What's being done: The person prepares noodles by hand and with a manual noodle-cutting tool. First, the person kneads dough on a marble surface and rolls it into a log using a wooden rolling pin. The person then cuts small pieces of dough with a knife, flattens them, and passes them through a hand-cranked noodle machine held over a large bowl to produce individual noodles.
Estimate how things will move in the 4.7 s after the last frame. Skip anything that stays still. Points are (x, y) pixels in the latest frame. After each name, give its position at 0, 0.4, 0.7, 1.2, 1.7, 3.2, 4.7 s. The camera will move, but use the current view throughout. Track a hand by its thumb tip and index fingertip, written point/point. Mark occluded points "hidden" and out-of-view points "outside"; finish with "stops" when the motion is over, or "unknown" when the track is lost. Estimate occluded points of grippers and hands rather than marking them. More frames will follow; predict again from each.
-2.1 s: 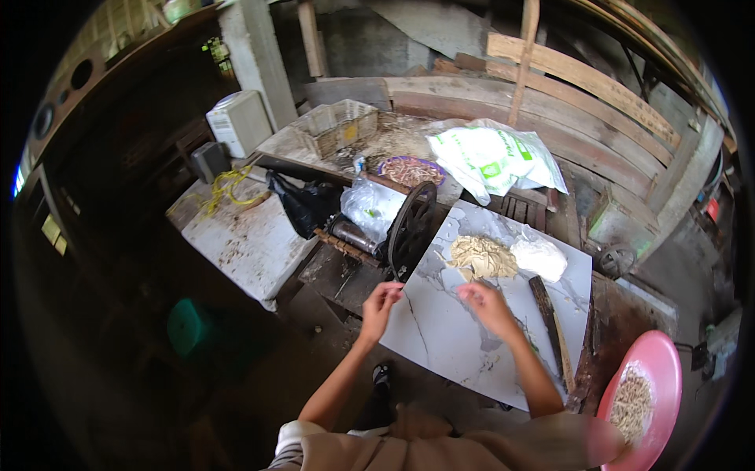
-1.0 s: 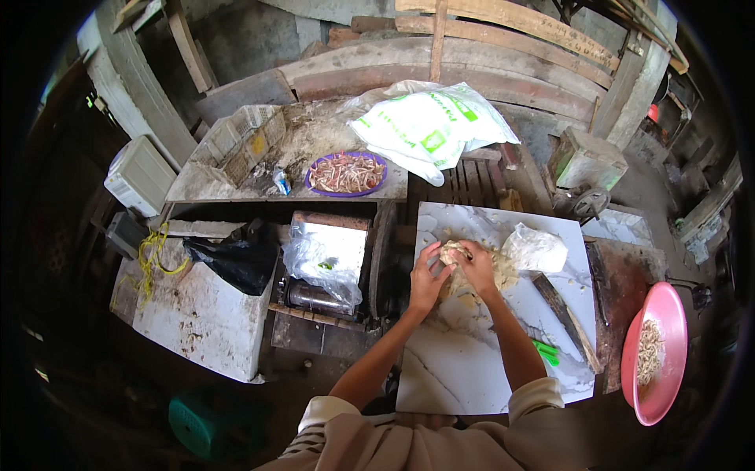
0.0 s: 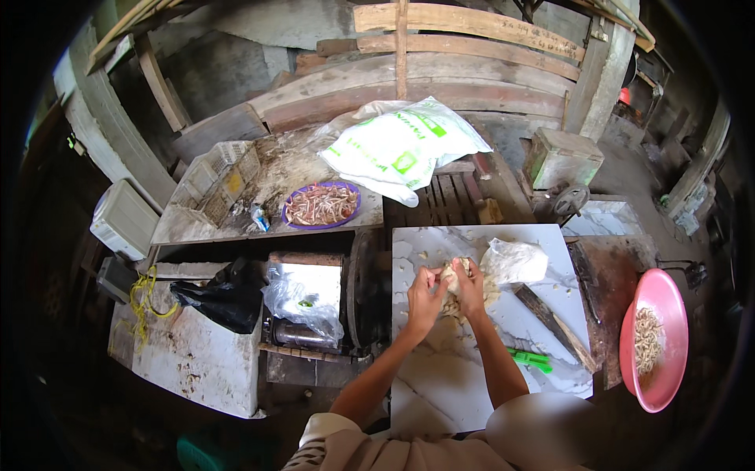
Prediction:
small piece of dough: (449, 273) (456, 282) (464, 285) (461, 286) (452, 288) (538, 388) hidden
left hand: (448, 278)/(431, 283) (453, 287)/(440, 292) (456, 289)/(446, 293) (456, 288)/(454, 273) (459, 295)/(454, 276) (542, 372)/(539, 352) (516, 338)/(522, 324)
right hand: (457, 259)/(453, 262) (478, 254)/(469, 260) (489, 256)/(476, 263) (490, 255)/(473, 262) (493, 263)/(483, 263) (555, 371)/(562, 357) (529, 336)/(526, 321)

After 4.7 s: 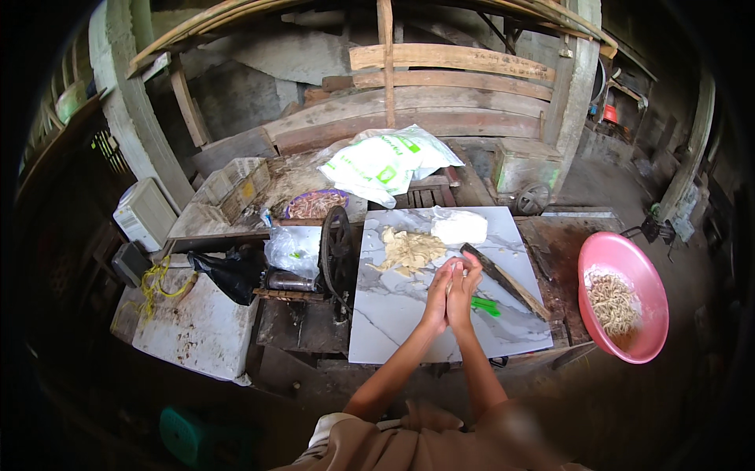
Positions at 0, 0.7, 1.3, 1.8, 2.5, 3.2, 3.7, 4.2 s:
small piece of dough: hidden hidden (459, 295) (449, 298) (467, 312) (444, 326) (428, 336) (431, 316)
left hand: (447, 265)/(458, 262) (428, 268)/(434, 284) (388, 275)/(398, 272) (437, 255)/(434, 241) (456, 285)/(470, 281) (427, 283)/(447, 280) (413, 292)/(428, 280) (425, 279)/(430, 270)
right hand: (460, 266)/(459, 258) (460, 277)/(461, 269) (484, 261)/(467, 287) (456, 258)/(455, 242) (484, 273)/(470, 258) (435, 316)/(429, 297) (420, 323)/(426, 304) (434, 311)/(436, 289)

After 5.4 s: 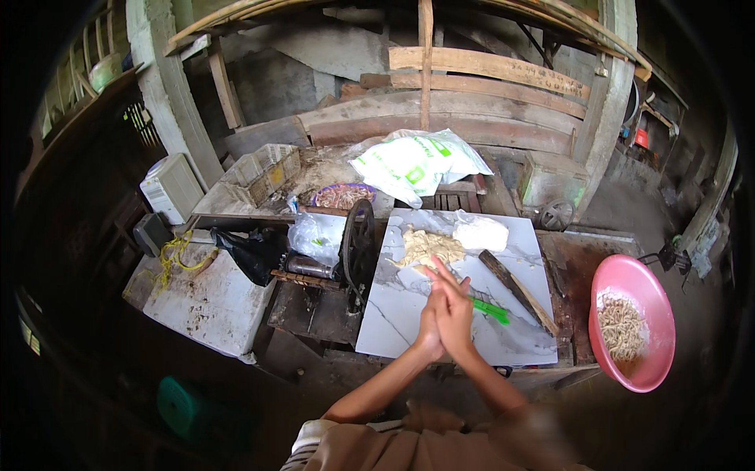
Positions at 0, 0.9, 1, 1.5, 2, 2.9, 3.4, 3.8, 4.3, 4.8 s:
small piece of dough: hidden (418, 312) (417, 312) (414, 313) (410, 314) (442, 315) (452, 315) (462, 315) (453, 312) (447, 311)
left hand: (435, 282)/(449, 274) (412, 293)/(419, 280) (397, 289)/(409, 279) (399, 285)/(413, 278) (396, 274)/(407, 263) (389, 280)/(399, 259) (453, 297)/(453, 281) (459, 293)/(462, 275) (445, 291)/(462, 287) (406, 293)/(413, 286)
right hand: (441, 287)/(434, 269) (429, 282)/(406, 277) (404, 299)/(392, 285) (407, 311)/(398, 294) (417, 310)/(413, 292) (452, 297)/(444, 297) (466, 287)/(456, 273) (466, 294)/(462, 271) (458, 282)/(449, 266) (442, 320)/(447, 303)

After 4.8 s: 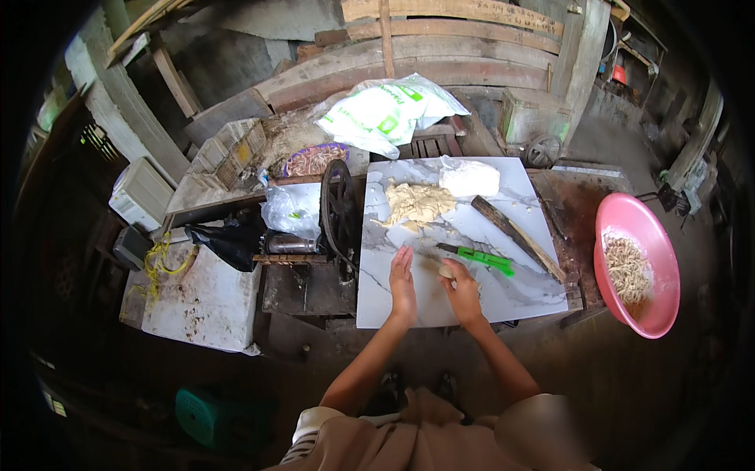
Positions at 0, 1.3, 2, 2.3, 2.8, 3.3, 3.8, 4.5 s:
small piece of dough: (446, 271) hidden hidden hidden (456, 257) (456, 257) (436, 280) (438, 281)
green utility knife: (480, 258) (480, 258) (479, 259) (519, 221) (528, 218) stops
wooden rolling pin: (519, 238) (519, 238) (519, 238) (519, 238) (519, 238) (511, 244) (485, 271) (475, 274)
left hand: (397, 256)/(403, 245) (433, 293)/(434, 264) (467, 264)/(476, 249) (504, 224)/(515, 212) (513, 223)/(522, 212) (446, 272)/(444, 248) (434, 283)/(421, 261) (419, 246)/(412, 233)
right hand: (440, 279)/(443, 260) (447, 288)/(442, 263) (485, 269)/(483, 254) (519, 235)/(522, 220) (525, 228)/(528, 213) (482, 239)/(489, 216) (461, 272)/(460, 247) (443, 255)/(451, 253)

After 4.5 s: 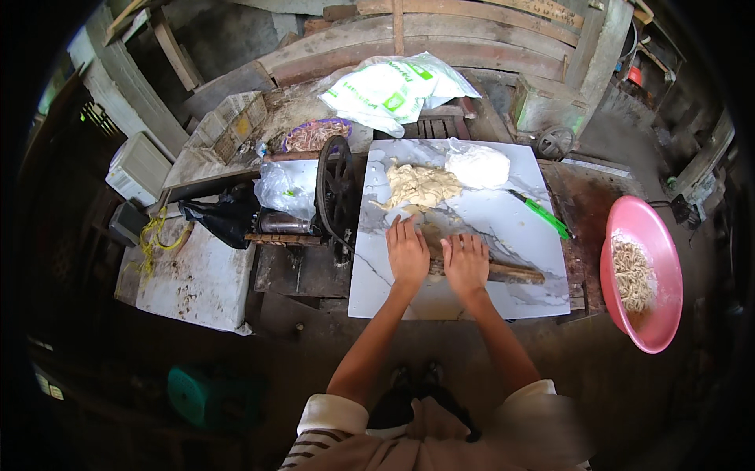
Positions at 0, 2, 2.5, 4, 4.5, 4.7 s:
wooden rolling pin: (478, 267) (469, 252) (472, 267) (475, 261) (475, 258) (476, 271)
left hand: (420, 232)/(413, 217) (418, 222)/(399, 199) (423, 254)/(407, 225) (423, 250)/(413, 218) (430, 249)/(421, 227) (433, 267)/(423, 245)
right hand: (444, 243)/(453, 242) (444, 221)/(448, 208) (448, 254)/(450, 235) (446, 250)/(450, 229) (445, 253)/(451, 229) (446, 273)/(450, 247)

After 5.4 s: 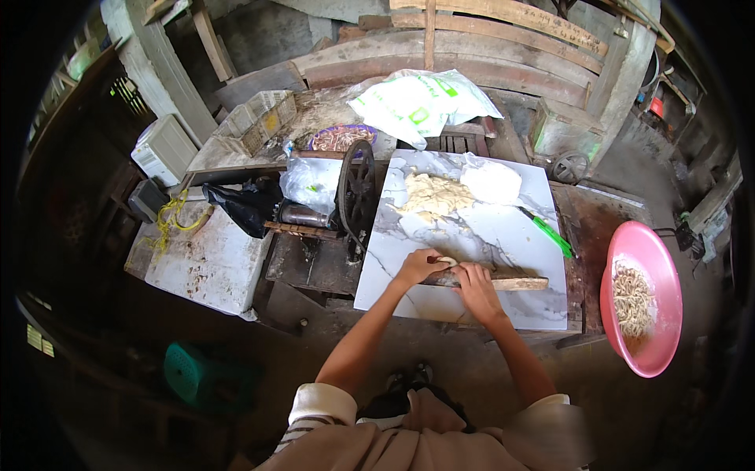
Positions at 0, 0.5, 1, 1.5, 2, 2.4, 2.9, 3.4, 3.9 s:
wooden rolling pin: (484, 281) (509, 269) (487, 272) (481, 274) (483, 285) (481, 268) (482, 261) (486, 275) (489, 275)
left hand: (448, 262)/(440, 257) (435, 269)/(434, 250) (419, 268)/(422, 268) (429, 228)/(420, 219) (428, 260)/(422, 239) (434, 229)/(412, 210) (433, 228)/(415, 205) (438, 258)/(425, 236) (440, 266)/(426, 242)
right hand: (455, 289)/(456, 269) (486, 277)/(492, 256) (463, 275)/(467, 255) (454, 247)/(466, 239) (448, 272)/(458, 248) (448, 242)/(464, 219) (449, 234)/(459, 216) (455, 264)/(459, 247) (456, 270)/(460, 252)

